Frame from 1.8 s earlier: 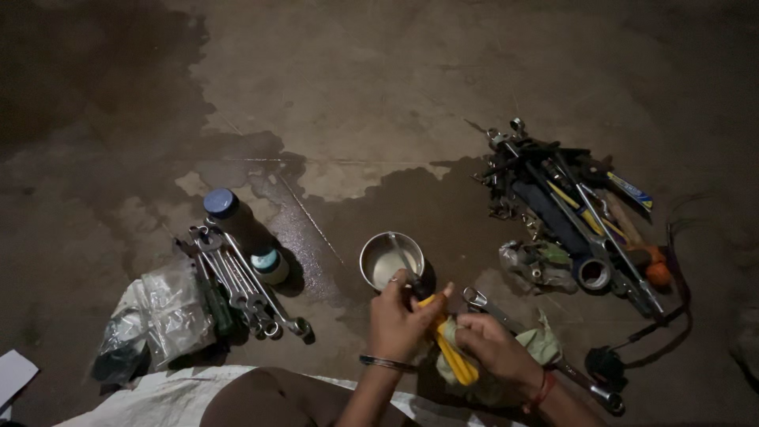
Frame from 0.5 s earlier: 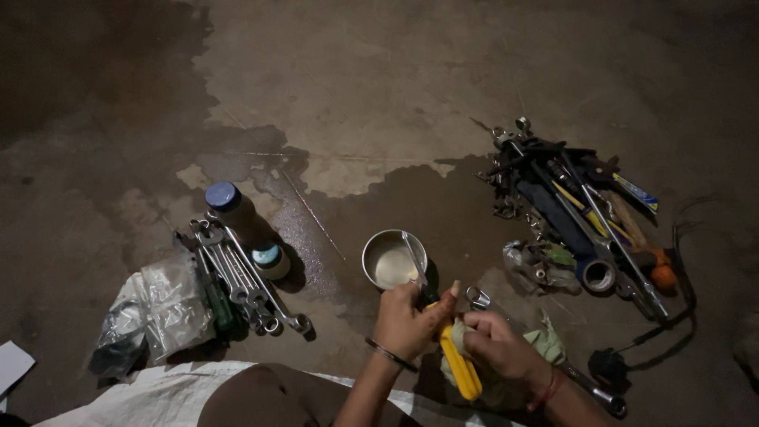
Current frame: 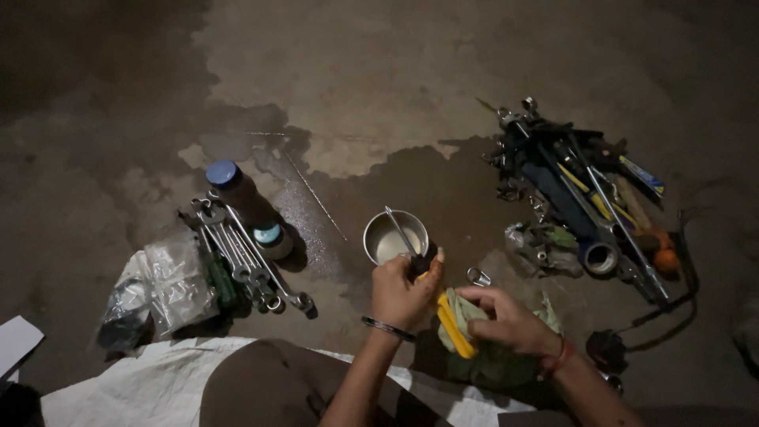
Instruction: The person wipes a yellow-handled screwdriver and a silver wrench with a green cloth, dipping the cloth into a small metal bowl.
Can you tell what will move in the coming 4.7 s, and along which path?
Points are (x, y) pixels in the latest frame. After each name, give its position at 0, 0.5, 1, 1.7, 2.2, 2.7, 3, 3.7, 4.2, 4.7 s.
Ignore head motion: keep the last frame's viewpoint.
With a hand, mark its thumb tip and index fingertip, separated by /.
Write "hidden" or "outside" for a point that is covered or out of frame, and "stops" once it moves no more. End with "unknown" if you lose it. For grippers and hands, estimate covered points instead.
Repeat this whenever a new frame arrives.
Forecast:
yellow-handled screwdriver: (427, 280) (421, 266) (440, 278) (420, 266) (438, 279) stops
left hand: (441, 255)/(422, 273) (434, 241)/(414, 258) (456, 256)/(435, 266) (432, 247)/(424, 262) (441, 245)/(432, 273) (439, 251)/(436, 274) (433, 246)/(437, 266) (426, 246)/(437, 272) (424, 244)/(437, 269) (426, 246)/(431, 267)
right hand: (471, 327)/(450, 302) (468, 310)/(446, 285) (469, 301)/(457, 291) (466, 309)/(450, 287) (464, 298)/(449, 294) (461, 296)/(451, 299) (460, 301)/(447, 297) (459, 301)/(444, 290) (460, 299)/(444, 286) (460, 298)/(444, 283)

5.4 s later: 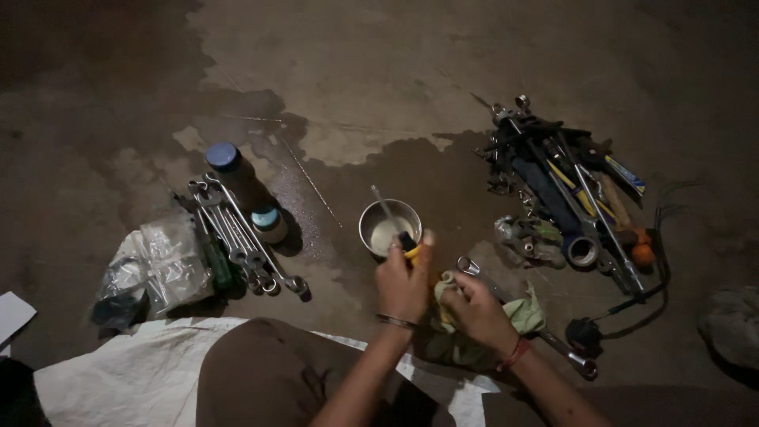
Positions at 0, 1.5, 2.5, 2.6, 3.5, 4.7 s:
yellow-handled screwdriver: (412, 253) (408, 234) (475, 268) (477, 270) (500, 290) (479, 246)
green cloth: (474, 326) (474, 323) (500, 286) (499, 287) (505, 291) (484, 286)
left hand: (425, 241)/(411, 245) (411, 227)/(410, 225) (456, 274)/(456, 247) (462, 284)/(460, 263) (493, 297)/(476, 303) (474, 282)/(463, 263)
right hand: (443, 293)/(435, 291) (447, 294)/(441, 256) (539, 235)/(522, 221) (545, 227)/(529, 220) (569, 246)/(552, 252) (498, 242)/(475, 237)

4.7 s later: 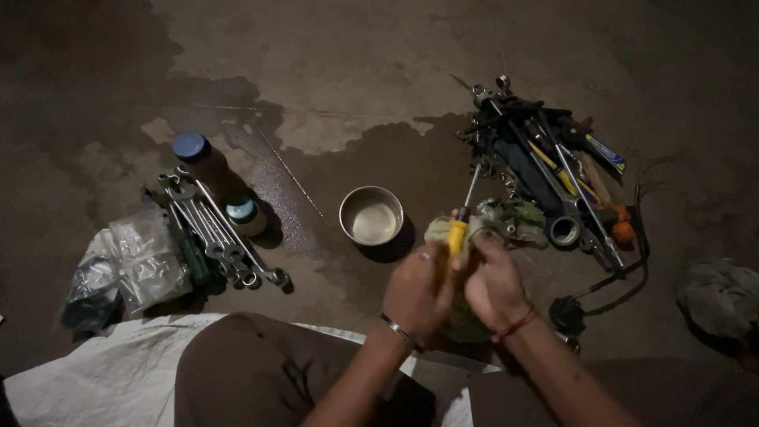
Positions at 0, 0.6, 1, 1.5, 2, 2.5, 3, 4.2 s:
yellow-handled screwdriver: (459, 230) (435, 291) (396, 256) (402, 259) (402, 267) (418, 282) (379, 256) (412, 234)
green cloth: (465, 270) (444, 302) (456, 299) (462, 297) (457, 306) (458, 310) (462, 305) (477, 269)
left hand: (454, 267)/(443, 248) (424, 241)/(411, 248) (372, 208)/(365, 226) (386, 224)/(375, 248) (387, 218)/(371, 248) (410, 230)/(394, 252) (353, 208)/(347, 245) (400, 230)/(395, 237)
right hand: (478, 225)/(455, 221) (432, 297)/(426, 291) (435, 277)/(435, 251) (449, 259)/(450, 238) (431, 282)/(427, 262) (434, 279)/(426, 282) (450, 261)/(439, 274) (512, 216)/(478, 208)

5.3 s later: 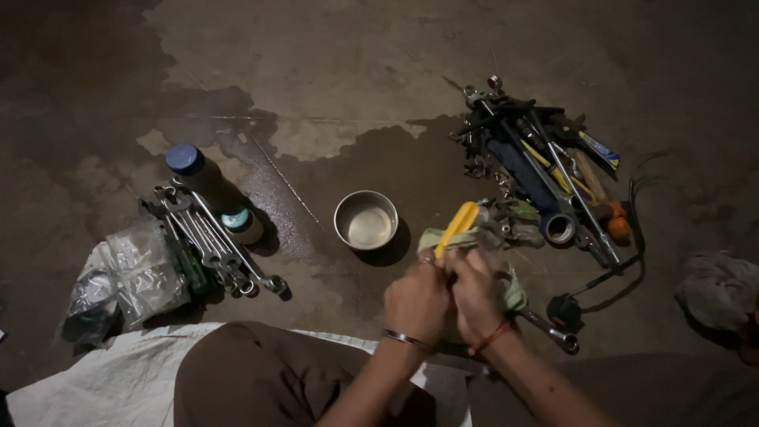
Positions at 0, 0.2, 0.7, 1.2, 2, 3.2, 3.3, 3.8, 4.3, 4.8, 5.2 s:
yellow-handled screwdriver: (442, 249) (443, 254) (446, 268) (454, 274) (464, 262) (441, 243) (444, 244) (448, 247) (445, 244) (447, 246) (416, 232)
green cloth: (474, 267) (464, 276) (466, 271) (472, 285) (481, 274) (460, 277) (459, 277) (463, 272) (463, 263) (464, 261) (467, 272)
left hand: (441, 271)/(425, 257) (436, 259)/(434, 256) (431, 255)/(443, 279) (440, 262)/(463, 289) (462, 272)/(456, 262) (435, 260)/(434, 243) (434, 266)/(434, 242) (442, 279)/(439, 248) (442, 268)/(435, 250) (443, 269)/(437, 253) (415, 245)/(409, 231)
right hand: (455, 254)/(445, 239) (467, 241)/(454, 227) (463, 244)/(457, 225) (499, 230)/(477, 230) (496, 222)/(484, 211) (455, 249)/(465, 193) (457, 250)/(472, 198) (461, 237)/(463, 201) (460, 245)/(450, 208) (463, 241)/(452, 210) (473, 231)/(490, 213)

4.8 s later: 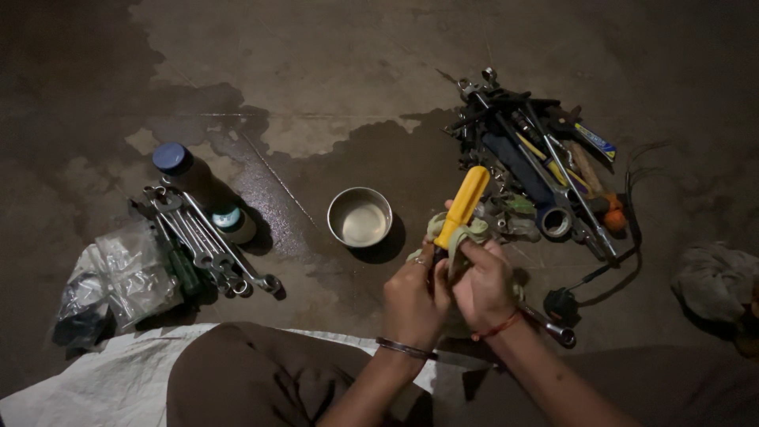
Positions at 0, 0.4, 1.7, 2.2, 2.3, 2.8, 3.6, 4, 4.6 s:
yellow-handled screwdriver: (445, 241) (414, 227) (443, 238) (436, 238) (440, 238) (433, 238) (432, 235) (437, 241) (429, 269)
green cloth: (463, 256) (465, 267) (461, 277) (456, 281) (462, 276) (454, 278) (468, 271) (485, 259) (480, 283)
left hand: (441, 265)/(435, 249) (413, 241)/(406, 226) (438, 265)/(431, 239) (429, 266)/(424, 236) (430, 268)/(427, 238) (428, 266)/(425, 239) (421, 255)/(421, 237) (421, 256)/(422, 237) (401, 243)/(404, 225)
right hand: (461, 235)/(450, 204) (471, 225)/(489, 207) (482, 242)/(472, 216) (466, 242)/(453, 226) (480, 233)/(470, 212) (466, 253)/(450, 231) (485, 225)/(482, 205) (513, 203)/(515, 185) (481, 239)/(473, 243)

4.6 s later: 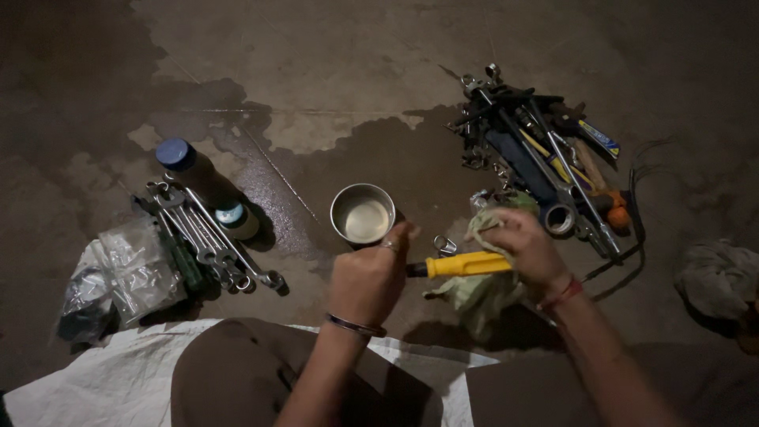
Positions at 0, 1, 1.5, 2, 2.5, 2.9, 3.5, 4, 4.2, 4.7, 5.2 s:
yellow-handled screwdriver: (432, 268) (411, 219) (437, 219) (459, 241) (452, 239) (459, 250) (463, 253) (456, 247) (463, 254) (457, 251) (454, 242)
green cloth: (482, 282) (463, 288) (470, 267) (472, 282) (471, 282) (473, 288) (472, 285) (469, 285) (474, 283) (474, 288) (472, 280)
left hand: (403, 241)/(406, 223) (418, 231)/(415, 231) (424, 237)/(432, 224) (446, 266)/(433, 243) (419, 247)/(432, 261) (431, 254)/(439, 291) (441, 255)/(436, 269) (428, 244)/(438, 282) (445, 262)/(436, 281) (426, 249)/(439, 289) (441, 250)/(426, 257)
right hand: (483, 238)/(475, 241) (455, 242)/(444, 227) (475, 224)/(461, 201) (462, 245)/(452, 242) (466, 248)/(455, 245) (472, 260)/(453, 246) (469, 249)/(456, 246) (475, 259)/(451, 242) (474, 253)/(458, 248) (478, 269)/(454, 244) (473, 256)/(451, 233)

